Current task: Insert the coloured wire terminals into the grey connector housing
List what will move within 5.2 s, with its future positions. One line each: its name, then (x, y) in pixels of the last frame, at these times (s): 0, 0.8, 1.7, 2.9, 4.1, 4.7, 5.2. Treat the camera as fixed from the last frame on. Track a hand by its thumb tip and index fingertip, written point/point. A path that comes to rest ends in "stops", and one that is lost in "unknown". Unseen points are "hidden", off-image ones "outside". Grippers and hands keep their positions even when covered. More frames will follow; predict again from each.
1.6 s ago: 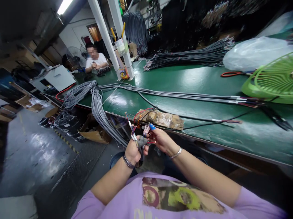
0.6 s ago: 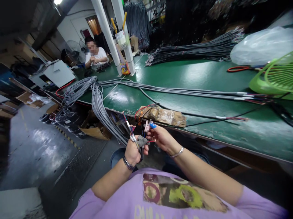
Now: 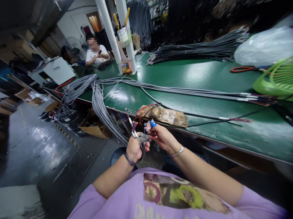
grey cable with white labels and coloured wire ends: (135, 134) (133, 138) (135, 135) (133, 138) (133, 137) (140, 146) (137, 143)
left hand: (148, 135)/(146, 138) (147, 138)/(145, 142) (148, 135)/(146, 138) (146, 137)/(145, 140) (145, 134)/(143, 140) (155, 148)/(151, 149) (151, 143)/(149, 147)
right hand: (150, 121)/(148, 127) (150, 124)/(150, 127) (152, 119)/(147, 124) (153, 119)/(148, 125) (155, 120)/(148, 126) (147, 142)/(149, 144) (146, 141)/(149, 143)

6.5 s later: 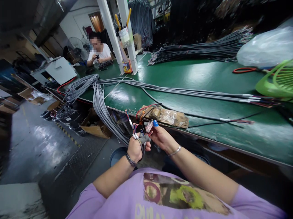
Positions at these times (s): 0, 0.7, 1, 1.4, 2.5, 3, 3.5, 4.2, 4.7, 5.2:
grey cable with white labels and coloured wire ends: (136, 135) (139, 143) (135, 141) (134, 142) (135, 142) (134, 142) (133, 137) (137, 134) (134, 138) (134, 135)
left hand: (149, 136)/(148, 139) (154, 146)/(150, 150) (149, 143)/(148, 147) (148, 140)/(146, 145) (149, 143)/(146, 147) (148, 142)/(145, 147) (147, 137)/(146, 142) (150, 136)/(148, 139) (148, 137)/(147, 141) (147, 134)/(146, 138)
right hand: (153, 120)/(148, 126) (146, 142)/(146, 143) (148, 140)/(151, 143) (148, 139)/(150, 141) (151, 137)/(150, 140) (146, 140)/(148, 142) (154, 122)/(149, 129) (152, 120)/(147, 125) (151, 124)/(149, 127) (153, 120)/(146, 125)

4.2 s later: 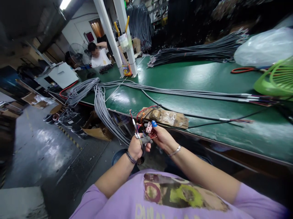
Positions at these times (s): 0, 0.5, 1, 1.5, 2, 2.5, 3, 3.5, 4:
grey cable with white labels and coloured wire ends: (137, 135) (135, 140) (134, 136) (134, 138) (135, 141) (133, 140) (136, 136) (135, 139) (134, 138)
right hand: (152, 121)/(147, 127) (151, 125)/(149, 129) (153, 121)/(147, 127) (154, 122)/(148, 128) (148, 137)/(149, 139) (153, 129)/(151, 134) (152, 122)/(147, 128) stops

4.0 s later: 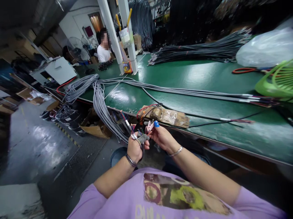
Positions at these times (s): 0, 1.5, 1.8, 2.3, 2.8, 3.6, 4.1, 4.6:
grey cable with white labels and coloured wire ends: (134, 136) (133, 140) (132, 139) (134, 136) (135, 136) (140, 143) (135, 141) (135, 141)
left hand: (147, 134)/(146, 138) (146, 138)/(145, 142) (145, 136)/(145, 140) (148, 134)/(146, 138) (149, 135)/(147, 139) (153, 144)/(149, 145) (148, 140)/(148, 144) (148, 139)/(146, 144)
right hand: (155, 121)/(149, 127) (149, 139)/(152, 141) (156, 126)/(151, 132) (154, 122)/(148, 128) (154, 120)/(150, 127) (148, 140)/(150, 141) (148, 137)/(151, 140) (148, 137)/(150, 140)

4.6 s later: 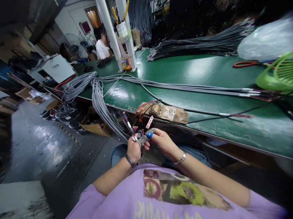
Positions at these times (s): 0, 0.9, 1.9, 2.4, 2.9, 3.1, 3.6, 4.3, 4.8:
grey cable with white labels and coloured wire ends: (135, 137) (132, 138) (136, 132) (131, 134) (133, 131) (134, 131) (135, 132) (131, 133) (133, 134)
left hand: (147, 136)/(145, 141) (145, 136)/(145, 140) (149, 131)/(149, 135) (144, 132)/(144, 137) (146, 129)/(145, 132) stops
right hand: (147, 133)/(149, 136) (153, 125)/(151, 130) (153, 116)/(149, 123) (151, 119)/(147, 122) (153, 116)/(146, 122) (153, 116)/(147, 121) (155, 116)/(148, 122) (154, 119)/(148, 126) (152, 118)/(148, 121)

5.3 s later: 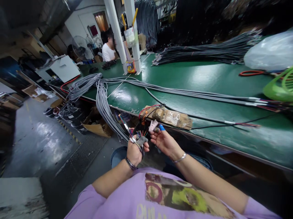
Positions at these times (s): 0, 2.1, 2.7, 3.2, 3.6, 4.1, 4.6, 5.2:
grey cable with white labels and coloured wire ends: (132, 139) (133, 138) (147, 146) (147, 143) (144, 142) (150, 148) (145, 147) (135, 143)
left hand: (145, 136)/(145, 140) (145, 138)/(146, 141) (154, 156)/(154, 153) (154, 146)/(156, 152) (154, 145)/(155, 149) (162, 155)/(156, 160) (157, 152)/(153, 153) (147, 143)/(145, 148)
right hand: (159, 125)/(154, 131) (171, 205)/(170, 215) (147, 147)/(149, 147) (157, 144)/(158, 144) (159, 144)/(158, 146) (165, 135)/(166, 138) (152, 147)/(156, 149) (150, 144)/(152, 145)

